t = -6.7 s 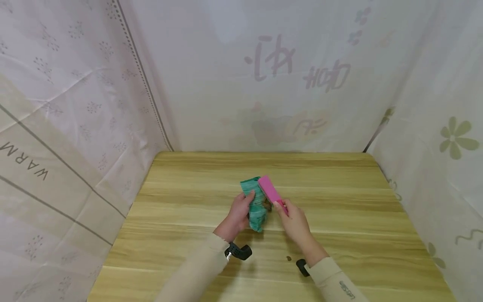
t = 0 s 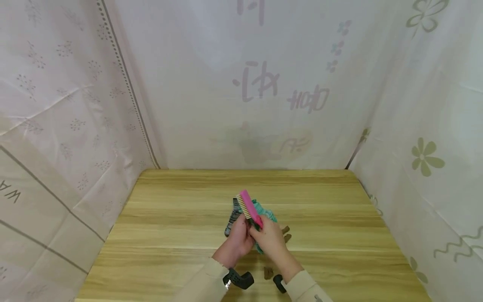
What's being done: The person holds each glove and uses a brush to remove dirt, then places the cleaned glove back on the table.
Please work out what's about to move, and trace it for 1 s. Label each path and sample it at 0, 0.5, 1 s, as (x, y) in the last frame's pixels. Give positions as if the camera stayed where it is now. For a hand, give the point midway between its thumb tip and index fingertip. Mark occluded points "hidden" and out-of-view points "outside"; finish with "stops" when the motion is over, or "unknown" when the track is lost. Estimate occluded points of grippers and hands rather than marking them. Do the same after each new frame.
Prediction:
teal knit glove: (263, 216) (259, 227) (260, 233)
left hand: (262, 211) (262, 218) (260, 223)

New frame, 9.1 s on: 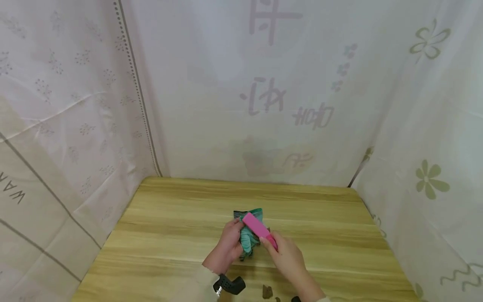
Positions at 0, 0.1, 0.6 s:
pink brush: (260, 231) (261, 233) (268, 224)

